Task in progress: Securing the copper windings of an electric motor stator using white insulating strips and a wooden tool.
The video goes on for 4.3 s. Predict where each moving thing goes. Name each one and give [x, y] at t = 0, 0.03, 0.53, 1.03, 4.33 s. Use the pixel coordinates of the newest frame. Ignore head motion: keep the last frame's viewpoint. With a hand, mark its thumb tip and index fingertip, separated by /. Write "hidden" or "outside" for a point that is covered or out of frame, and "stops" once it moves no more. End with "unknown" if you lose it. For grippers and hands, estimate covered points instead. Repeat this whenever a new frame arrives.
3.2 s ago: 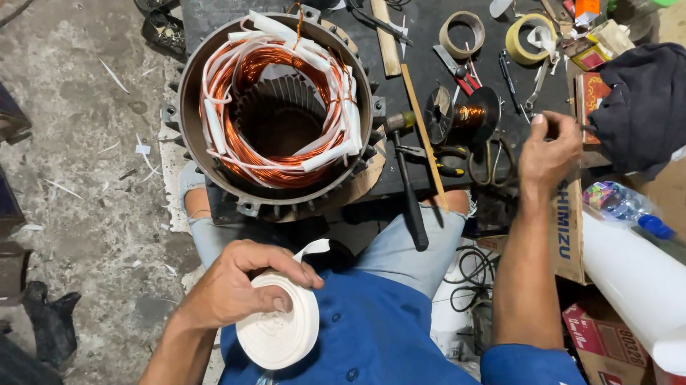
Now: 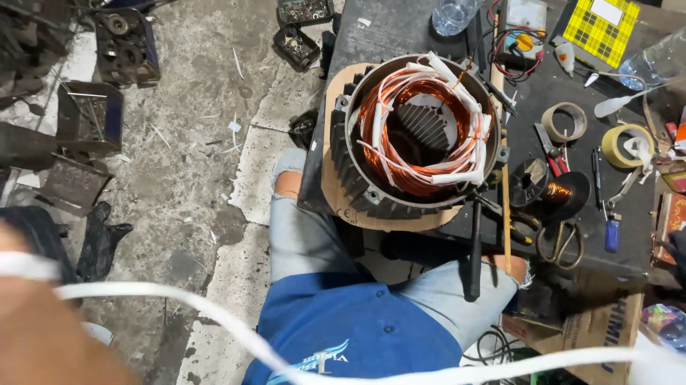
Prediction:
white cloth tape roll: [19, 265] [1, 197] [400, 192] [406, 241] [271, 253]
long white tape strip: [295, 372] [320, 363] [481, 271] [501, 251] [447, 304]
left hand: [16, 207]/[11, 224] [16, 207]/[11, 224] [391, 208]/[362, 163] [394, 259]/[372, 199] [287, 243]/[333, 164]
right hand: [652, 300]/[628, 300] [642, 301]/[619, 300] [396, 270]/[389, 273] [383, 301]/[380, 302] [666, 349]/[667, 349]

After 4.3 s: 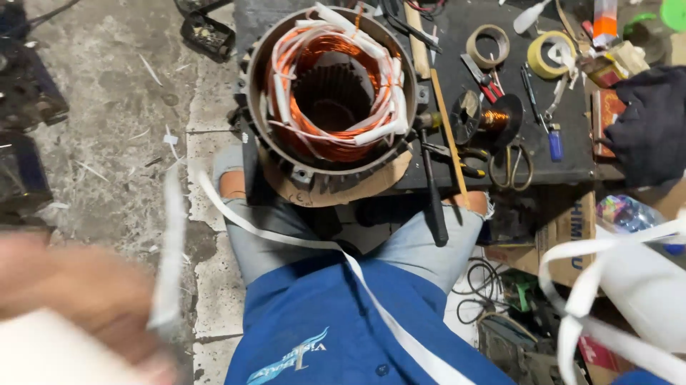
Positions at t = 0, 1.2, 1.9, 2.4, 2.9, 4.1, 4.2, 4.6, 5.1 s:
white cloth tape roll: [59, 353] [356, 254] [339, 297] [329, 246] [317, 251] [354, 247] [352, 250] [358, 249] [361, 247]
long white tape strip: [370, 294] [431, 218] [431, 230] [435, 246] [427, 256] [430, 246] [433, 246] [443, 251] [447, 251]
metal scissors: [511, 163] [511, 163] [511, 163] [506, 168] [546, 205] [492, 220] [500, 218] [522, 206] [558, 123]
left hand: [84, 331]/[151, 203] [368, 259]/[376, 209] [352, 319]/[360, 294] [327, 232]/[355, 229] [324, 238]/[342, 228] [356, 230]/[378, 231] [352, 230]/[375, 235] [338, 236]/[375, 241] [351, 242]/[370, 237]
right hand: [599, 261]/[601, 260] [549, 210]/[540, 234] [461, 189]/[442, 203] [504, 177]/[520, 166] [530, 217]/[533, 211] [498, 239]/[482, 245] [511, 240]/[490, 243] [531, 227]/[509, 226] [546, 116]/[547, 125]

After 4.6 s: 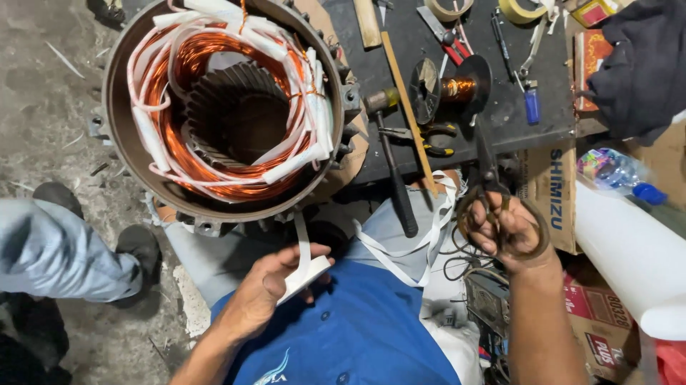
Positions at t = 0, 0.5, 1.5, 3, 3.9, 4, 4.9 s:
white cloth tape roll: [304, 278] [310, 271] [269, 279] [265, 274] [274, 284] [279, 284] [321, 274]
long white tape strip: [399, 273] [416, 267] [368, 255] [355, 279] [378, 326] stops
metal scissors: [493, 190] [534, 79] [375, 284] [342, 297] [326, 294] [324, 292] [486, 123]
left hand: [270, 281]/[330, 255] [291, 277]/[325, 250] [305, 312]/[292, 249] [297, 309]/[290, 244] [314, 325]/[298, 255] [318, 325]/[300, 259] [346, 299]/[353, 248]
right hand: [503, 218]/[480, 214] [520, 74]/[521, 84] [388, 327]/[383, 292] [366, 319]/[341, 317] [354, 315]/[342, 313] [349, 315]/[345, 309] [477, 139]/[467, 118]

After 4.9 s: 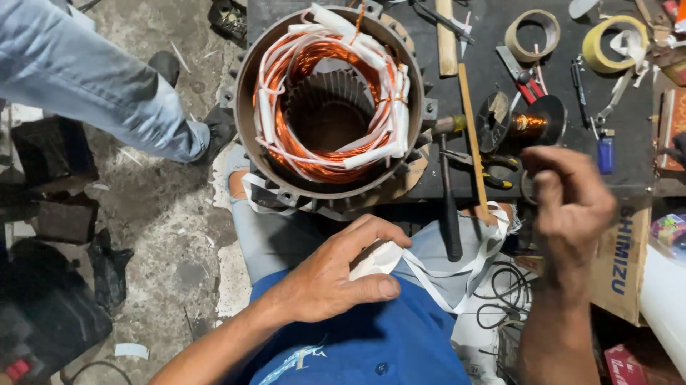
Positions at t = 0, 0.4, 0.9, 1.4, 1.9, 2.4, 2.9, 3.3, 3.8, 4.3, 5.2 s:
white cloth tape roll: [376, 260] [450, 253] [575, 81] [547, 47] [531, 27] stops
long white tape strip: [450, 299] [514, 304] [506, 288] [514, 247] outside [521, 241] [271, 214] [226, 200] [230, 229] [250, 222] [223, 229]
blue lighter: [605, 153] [605, 153] [605, 153] [605, 153] [605, 153] [605, 153] [605, 153] [602, 150] [668, 150] [445, 228] [361, 234]
left hand: [397, 284]/[406, 246] [482, 281]/[486, 256] [602, 109]/[604, 52] [539, 72]/[574, 1] [616, 258]/[631, 201] [492, 245]/[497, 238] [319, 212]/[333, 166] [294, 200]/[303, 188] [310, 201]/[302, 203] [319, 201]/[314, 199] [316, 212]/[314, 214]
right hand: [543, 172]/[534, 153] [484, 258]/[459, 214] [575, 226]/[576, 217] [595, 240]/[588, 231] [616, 234]/[598, 236] [474, 244]/[456, 252] [631, 148]/[650, 132] [614, 141]/[623, 135] [652, 148]/[670, 155] [461, 220]/[425, 207] [372, 205]/[352, 255]

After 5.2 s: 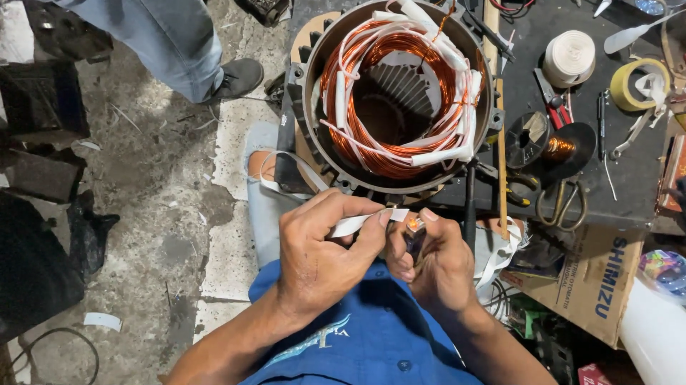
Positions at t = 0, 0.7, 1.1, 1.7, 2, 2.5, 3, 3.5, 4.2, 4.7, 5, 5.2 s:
long white tape strip: [359, 222] [355, 224] [357, 227] [379, 230] [394, 218] [376, 191] [359, 202] [369, 194] [402, 162] [394, 173] [416, 304] [409, 316]
blue lighter: [414, 237] [405, 239] [412, 237] [620, 208] [616, 187] [607, 192] stops
copper wire spool: [553, 147] [553, 147] [553, 147] [553, 147] [553, 147] [553, 144] [677, 164] [652, 164] [645, 175] stops
short white tape scrap: [656, 91] [656, 91] [656, 91] [656, 91] [656, 91] [656, 91] [656, 91] [656, 91] [629, 145] [597, 211] [451, 255] [433, 257]
bent copper wire needle: hidden hidden hidden hidden hidden hidden hidden hidden hidden hidden [432, 195] [410, 185]
left hand: [381, 210]/[378, 212] [378, 212]/[375, 215] [381, 214]/[378, 218] [401, 221]/[395, 220] [412, 206]/[402, 201] [371, 187]/[371, 181] [355, 208]/[358, 182] [367, 192]/[368, 185] [433, 143]/[426, 141] [427, 162]/[424, 156] [437, 232]/[440, 213] [417, 222]/[414, 231]
right hand: [426, 210]/[399, 257] [412, 208]/[388, 255] [423, 206]/[394, 245] [655, 204]/[615, 178] [614, 191]/[625, 187] [572, 151]/[562, 157] [681, 188]/[667, 210] [677, 121]/[685, 114] unknown

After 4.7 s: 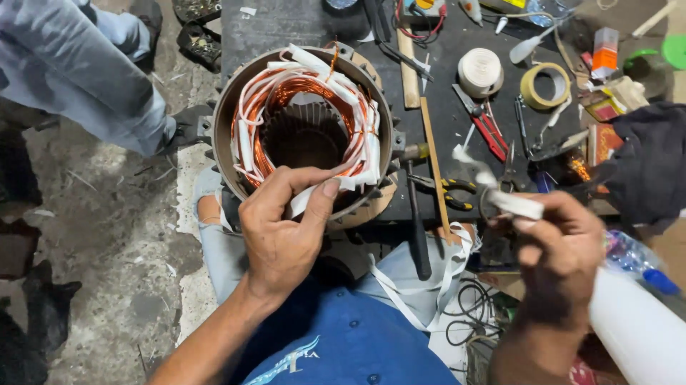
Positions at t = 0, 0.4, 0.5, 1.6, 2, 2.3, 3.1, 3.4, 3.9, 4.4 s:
long white tape strip: [305, 198] [337, 320] [331, 333] [302, 290] [316, 294] [311, 296] [303, 307] [352, 321] stops
short white tape scrap: [512, 203] [374, 266] [357, 271] [354, 257] [367, 263] [350, 272] [352, 292] [350, 274] [404, 208] outside
bent copper wire needle: hidden [341, 214] [319, 208] [284, 223] [286, 220] [291, 199] [323, 222] [347, 212] [296, 218] [310, 223]
left hand: [333, 184]/[332, 179] [342, 248]/[349, 230] [322, 242]/[326, 250] [321, 231]/[315, 240] [330, 230]/[351, 220] [326, 228]/[347, 212] [321, 246]/[337, 273] [334, 252]/[331, 273] [320, 264]/[339, 275] [322, 250]/[338, 262]
right hand: [528, 218]/[522, 204] [388, 282]/[380, 273] [368, 286]/[360, 280] [354, 283]/[347, 286] [360, 274]/[381, 266] [356, 277]/[360, 256] [351, 281]/[353, 270] [352, 265]/[361, 263] [429, 208]/[432, 204] outside

